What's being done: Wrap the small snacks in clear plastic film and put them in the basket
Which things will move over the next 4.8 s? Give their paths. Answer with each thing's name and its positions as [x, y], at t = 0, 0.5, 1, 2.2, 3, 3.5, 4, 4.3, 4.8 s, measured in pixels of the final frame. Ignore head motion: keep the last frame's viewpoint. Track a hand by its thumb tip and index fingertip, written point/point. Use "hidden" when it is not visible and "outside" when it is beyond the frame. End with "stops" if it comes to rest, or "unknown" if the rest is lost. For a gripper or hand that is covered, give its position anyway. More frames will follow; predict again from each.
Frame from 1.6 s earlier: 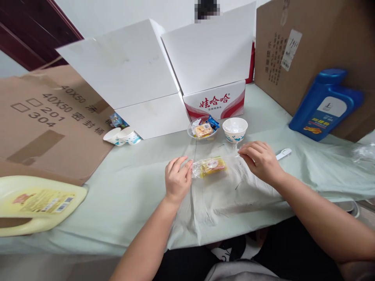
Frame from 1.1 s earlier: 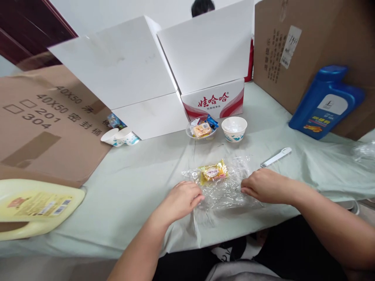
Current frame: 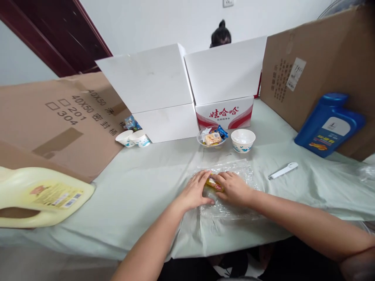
yellow snack packet: [213, 184] [212, 123] [215, 127] stops
clear plastic film sheet: [227, 195] [228, 189] [226, 189] [225, 188] [222, 185] [220, 183] [221, 184] [218, 180] [222, 181]
left hand: [212, 202]/[212, 171] [212, 207]/[210, 174] [213, 202]/[208, 176] [199, 177]/[196, 176] [195, 179]/[195, 179] [197, 185]/[196, 184] [195, 185]/[194, 186] [192, 175]/[194, 175] [219, 191]/[221, 184]
right hand: [218, 195]/[212, 179] [213, 125]/[212, 117] [232, 196]/[227, 190] [247, 181]/[244, 170] [249, 182]/[247, 183] [247, 176]/[243, 176] [248, 177]/[248, 179] [244, 173]/[242, 173] [242, 174]/[241, 174]

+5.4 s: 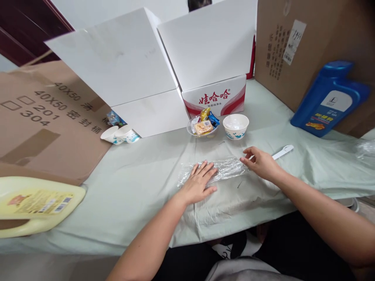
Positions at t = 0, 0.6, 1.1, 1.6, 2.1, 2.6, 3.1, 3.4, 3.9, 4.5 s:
clear plastic film sheet: [219, 169] [215, 167] [216, 165] [214, 166] [215, 169] [219, 173] [217, 175] [209, 175] [212, 172] [212, 170]
left hand: [217, 188]/[217, 170] [216, 188]/[211, 165] [216, 188]/[211, 165] unknown
right hand: [242, 157]/[244, 154] [240, 161]/[242, 163] [233, 165]/[230, 160] [231, 167]/[228, 157] [237, 169]/[235, 170] [240, 178]/[235, 167] [227, 195]/[222, 169] [231, 192]/[224, 170] [245, 171]/[242, 172] [235, 167]/[234, 160]

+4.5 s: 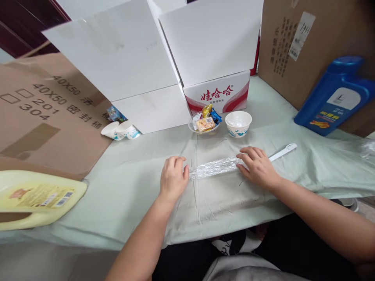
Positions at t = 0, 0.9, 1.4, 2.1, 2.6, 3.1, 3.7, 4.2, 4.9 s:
clear plastic film sheet: [213, 167] [225, 172] [221, 169] [232, 179] [228, 177] [225, 176] [223, 180] [236, 120] [264, 81]
white paper bowl with teal print: [238, 124] [238, 124] [238, 124] [238, 124] [238, 124] [238, 124] [238, 124] [236, 125] [261, 89]
left hand: [187, 166]/[187, 160] [220, 190]/[220, 175] [219, 191]/[222, 176] [229, 208]/[238, 196] [223, 192]/[229, 192] [225, 194]/[226, 173] [221, 186]/[223, 180] [216, 183]/[220, 179] [215, 189]/[221, 179]
right hand: [237, 165]/[236, 158] [256, 189]/[243, 178] [246, 184]/[242, 186] [231, 164]/[230, 165] [236, 158]/[235, 156] [229, 181]/[227, 180] [226, 185]/[219, 174] [230, 127]/[231, 123] [230, 119]/[225, 111]

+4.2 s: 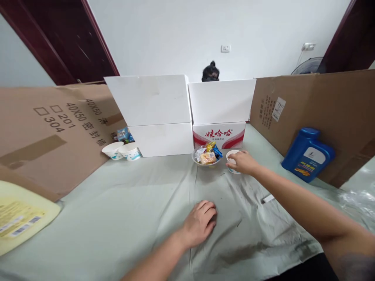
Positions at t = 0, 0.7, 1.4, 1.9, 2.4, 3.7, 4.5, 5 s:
yellow snack packet: [210, 147] [210, 147] [265, 143] [270, 136] stops
clear plastic film sheet: [233, 157] [254, 128] stops
white paper bowl with teal print: [234, 162] [252, 133] stops
clear bluish basket of snacks: [207, 158] [207, 158] [261, 152] [265, 144] stops
white paper bowl with teal print: [113, 151] [113, 151] [113, 151] [113, 151] [109, 150] [74, 206] [98, 218] [99, 218]
white paper bowl with teal print: [130, 152] [130, 152] [130, 152] [130, 152] [130, 152] [122, 196] [149, 205] [165, 206]
pink plastic basket: hidden hidden hidden hidden hidden [135, 167] [151, 175] [168, 176]
pile of film-wrapped snacks: [123, 136] [123, 136] [123, 136] [123, 136] [123, 136] [116, 164] [133, 171] [148, 173]
blue snack packet: hidden hidden hidden hidden hidden [128, 170] [154, 175] [171, 171]
left hand: [213, 221]/[218, 217] [212, 228]/[219, 216] [218, 229]/[220, 215] [202, 211]/[205, 203] [124, 146]/[124, 145] [115, 184]/[116, 183] [136, 189]/[140, 188] [152, 187]/[157, 185]
right hand: [229, 163]/[230, 160] [228, 155]/[224, 148] [266, 157]/[270, 155] [200, 171]/[200, 166] [174, 196]/[169, 197] [172, 197]/[170, 199] [151, 168]/[153, 170] [170, 164]/[167, 171]

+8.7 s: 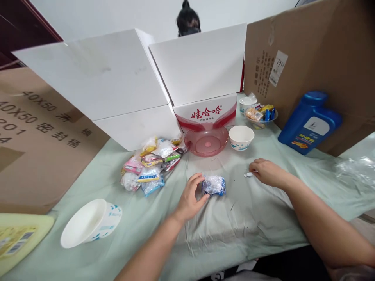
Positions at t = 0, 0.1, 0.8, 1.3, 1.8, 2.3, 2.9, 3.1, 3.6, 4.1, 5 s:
blue snack packet: [214, 186] [213, 185] [218, 190] [226, 178] [216, 168] [221, 184] [222, 193] [232, 185] [209, 141] [208, 146] [208, 146]
clear plastic film sheet: [214, 183] [213, 184] [218, 188] [213, 180] [213, 174] [210, 174] [212, 188] [218, 194] [217, 195] [212, 204] [212, 204]
white utility knife: [250, 174] [248, 174] [267, 176] stops
left hand: [206, 193]/[206, 179] [207, 193]/[206, 180] [210, 196]/[213, 196] [208, 196]/[203, 182] [183, 180]/[184, 180] [174, 171]/[171, 168] [215, 217]/[213, 213] [207, 224]/[206, 228] [194, 238]/[195, 241] [186, 232]/[189, 234] [187, 222]/[184, 222]
right hand: [254, 171]/[252, 173] [250, 173]/[248, 173] [229, 188]/[226, 174] [236, 166]/[234, 168] [248, 156]/[247, 160] [246, 153]/[244, 148] [226, 202]/[214, 186] [232, 195]/[220, 179] [210, 145]/[206, 134] [236, 246]/[218, 215] [232, 205]/[228, 206]

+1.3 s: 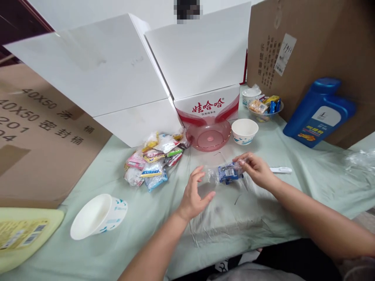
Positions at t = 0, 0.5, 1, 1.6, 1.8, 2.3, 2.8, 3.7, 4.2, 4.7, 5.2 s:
blue snack packet: [229, 173] [219, 163] [224, 179] [226, 188] [235, 180] [211, 136] [211, 140] stops
clear plastic film sheet: [216, 175] [216, 169] [213, 169] [215, 183] [221, 189] [220, 189] [215, 198] [215, 198] [220, 185] [220, 190] [215, 191]
left hand: [211, 191]/[206, 176] [185, 175]/[186, 175] [176, 166]/[174, 163] [219, 211]/[217, 207] [211, 218]/[210, 221] [198, 232]/[199, 234] [190, 225]/[193, 228] [191, 216]/[188, 216] [199, 217]/[201, 196] [196, 193]/[192, 195] [191, 186]/[187, 179]
right hand: [239, 160]/[237, 163] [253, 150]/[251, 154] [250, 147]/[248, 142] [229, 196]/[217, 181] [236, 190]/[223, 174] [212, 139]/[208, 128] [241, 240]/[222, 210] [235, 199]/[231, 200] [236, 185]/[235, 188] [240, 182]/[238, 179] [236, 173]/[234, 170]

